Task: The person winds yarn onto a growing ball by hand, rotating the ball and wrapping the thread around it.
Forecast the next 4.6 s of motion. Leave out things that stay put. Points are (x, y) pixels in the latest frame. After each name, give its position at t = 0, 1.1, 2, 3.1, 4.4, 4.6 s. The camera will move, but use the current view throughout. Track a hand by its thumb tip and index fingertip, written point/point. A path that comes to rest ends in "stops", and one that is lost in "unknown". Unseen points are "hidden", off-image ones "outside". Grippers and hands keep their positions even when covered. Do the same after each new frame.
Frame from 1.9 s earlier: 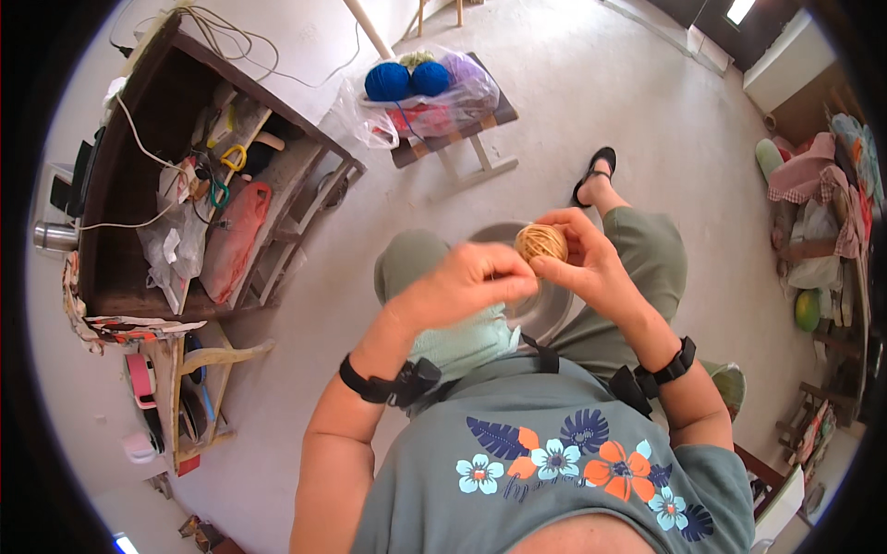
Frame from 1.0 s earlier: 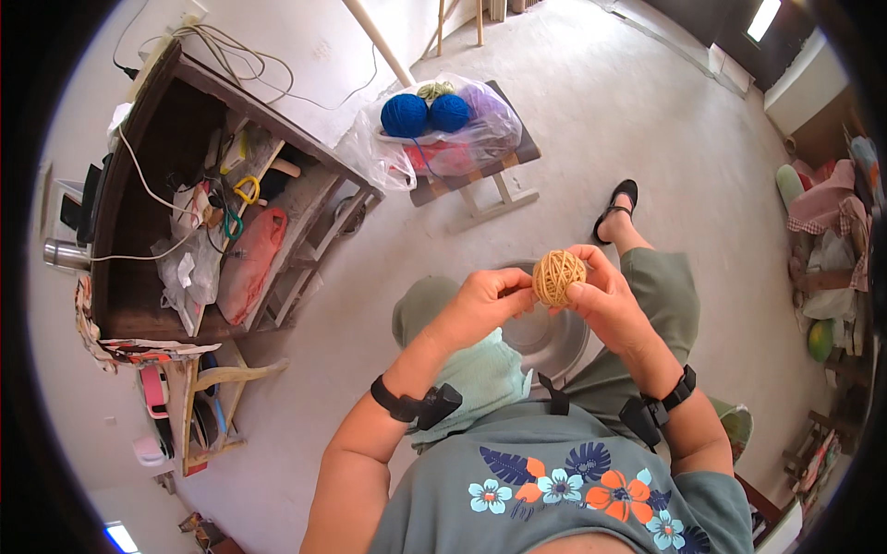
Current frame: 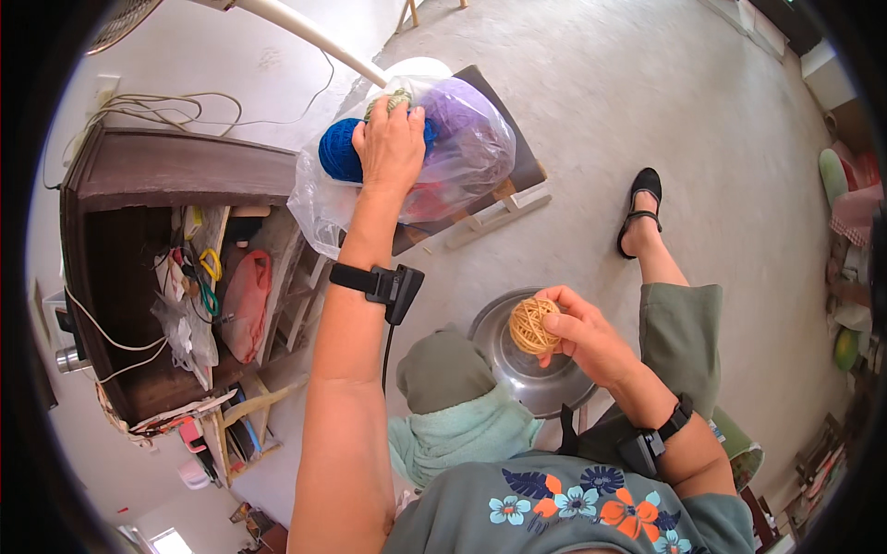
golden yellow yarn ball: (535, 325) (549, 533) (555, 539) (565, 521) (604, 530) (610, 531)
pale green yarn bundle: (389, 105) (507, 521) (519, 539) (516, 514) (564, 477) (572, 538)
left hand: (421, 114)/(408, 104) (478, 502)/(476, 489) (492, 527)/(502, 520) (437, 485)/(448, 479) (282, 463)/(290, 458) (258, 460)/(265, 456)
right hand: (547, 315)/(533, 305) (532, 522)/(518, 505) (544, 528)/(526, 515) (542, 516)/(539, 502) (586, 482)/(591, 476) (601, 521)/(592, 514)

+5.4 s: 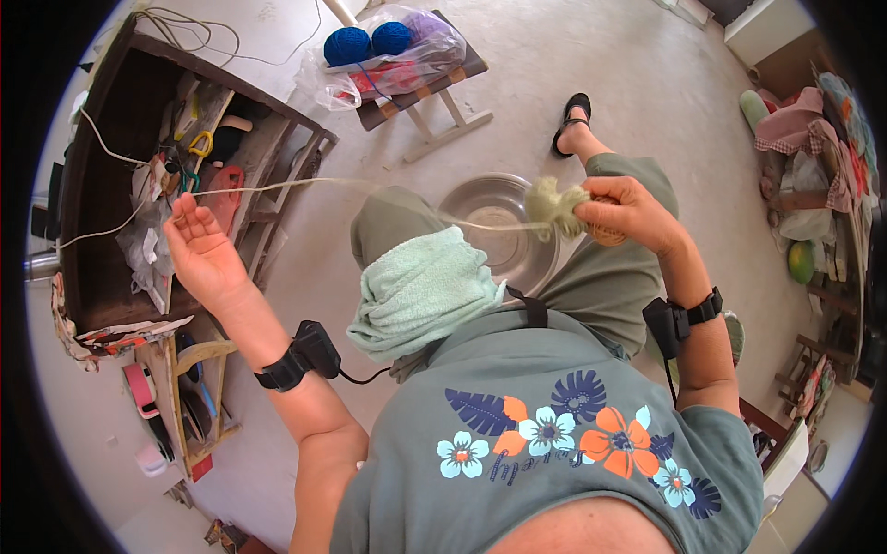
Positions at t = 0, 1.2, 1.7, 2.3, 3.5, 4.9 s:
golden yellow yarn ball: (606, 224) (578, 224) (575, 225) (553, 232) (541, 237) (528, 238)
pale green yarn bundle: (556, 208) (513, 225) (513, 225) (513, 225) hidden hidden
left hand: (166, 226)/(176, 206) (499, 213)/(505, 217) (515, 247)/(520, 243) (479, 212)/(487, 214) (517, 253)/(518, 242) (497, 215)/(499, 211)
right hand: (582, 210)/(586, 221) (603, 185)/(552, 190) (606, 183)/(550, 190) (586, 213)/(538, 196) (549, 225)/(522, 201) (544, 259)/(525, 207)

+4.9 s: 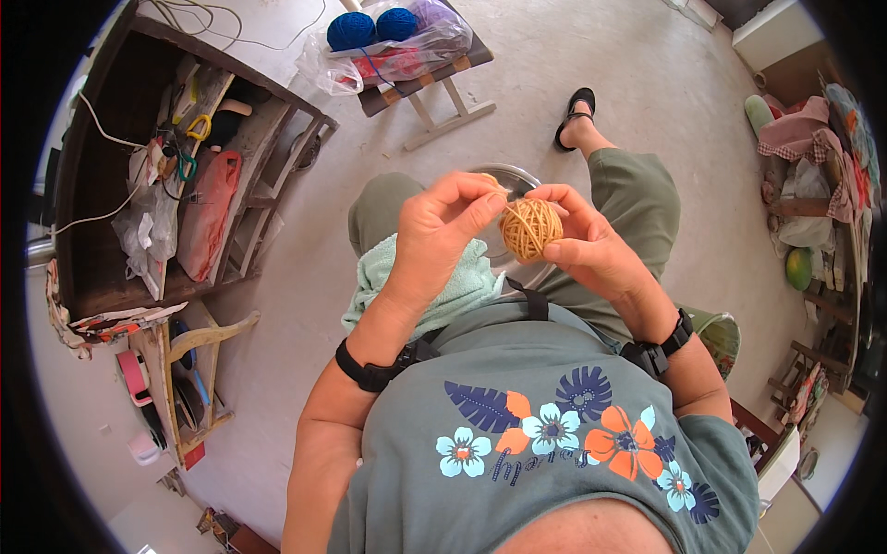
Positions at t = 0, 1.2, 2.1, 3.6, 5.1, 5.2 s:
left hand: (499, 205)/(502, 201) (502, 220)/(503, 210) (514, 231)/(518, 218) (495, 246)/(506, 217) (485, 205)/(493, 206) (486, 204)/(494, 206)
right hand: (546, 251)/(528, 198) (534, 224)/(517, 214) (530, 233)/(508, 205) (549, 222)/(516, 214) (559, 218)/(519, 186) (565, 213)/(524, 179)

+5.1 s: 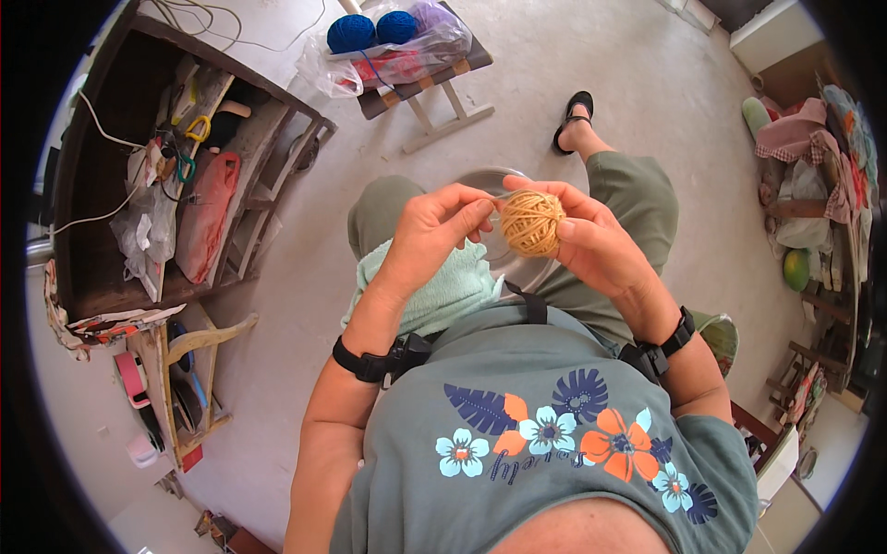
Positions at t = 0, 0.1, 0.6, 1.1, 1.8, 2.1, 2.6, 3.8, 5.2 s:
golden yellow yarn ball: (532, 223) (535, 216) (531, 207) (535, 237) (530, 241) (548, 208) (544, 183) (542, 226) (545, 231)
left hand: (486, 208)/(494, 209) (487, 207)/(494, 208) (512, 268)/(514, 265) (497, 214)/(500, 214) (513, 240)/(512, 238) (501, 212)/(505, 214) (528, 252)/(529, 250) (503, 205)/(504, 208) (502, 207)/(503, 207)
right hand: (560, 221)/(520, 189) (566, 215)/(525, 182) (536, 215)/(531, 187) (553, 230)/(519, 210) (535, 236)/(520, 219) (577, 204)/(537, 178) (547, 192)/(549, 165) (555, 225)/(529, 195) (562, 231)/(530, 200)

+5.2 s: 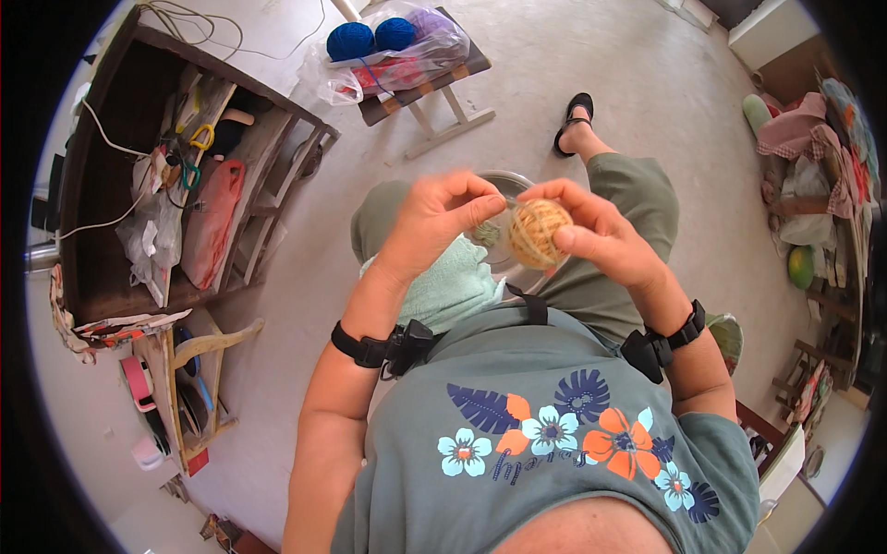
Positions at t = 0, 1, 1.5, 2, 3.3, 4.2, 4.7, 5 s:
golden yellow yarn ball: (541, 233) (538, 200) (542, 205) (535, 251) (532, 253) (539, 208) (531, 251) (538, 201)
left hand: (500, 210)/(501, 210) (519, 260)/(522, 259) (510, 234)/(515, 235) (494, 213)/(501, 209) (498, 214)/(501, 213) (515, 240)/(520, 246) (497, 209)/(501, 211) (514, 260)/(522, 257)
right hand: (557, 233)/(526, 203) (544, 221)/(540, 175) (555, 228)/(540, 176) (549, 254)/(520, 217) (546, 255)/(516, 227) (557, 230)/(544, 170) (542, 266)/(514, 219) (544, 231)/(544, 170)

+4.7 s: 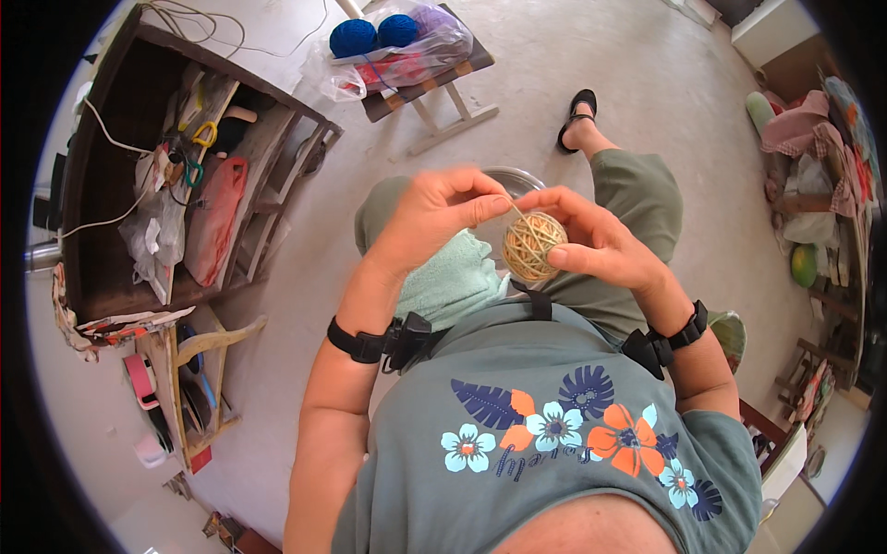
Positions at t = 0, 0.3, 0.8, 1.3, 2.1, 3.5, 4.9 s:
golden yellow yarn ball: (535, 245) (542, 195) (545, 225) (537, 250) (539, 249) (535, 255) (535, 240)
left hand: (501, 203)/(505, 205) (518, 255)/(525, 252) (506, 211)/(510, 211) (509, 222)/(506, 222) (504, 210)/(505, 213) (504, 215)/(504, 215) (511, 219)/(509, 218)
right hand: (546, 260)/(518, 213) (548, 225)/(548, 164) (568, 238)/(541, 187) (545, 252)/(524, 210) (554, 254)/(526, 213) (544, 265)/(517, 219) (546, 250)/(521, 210)

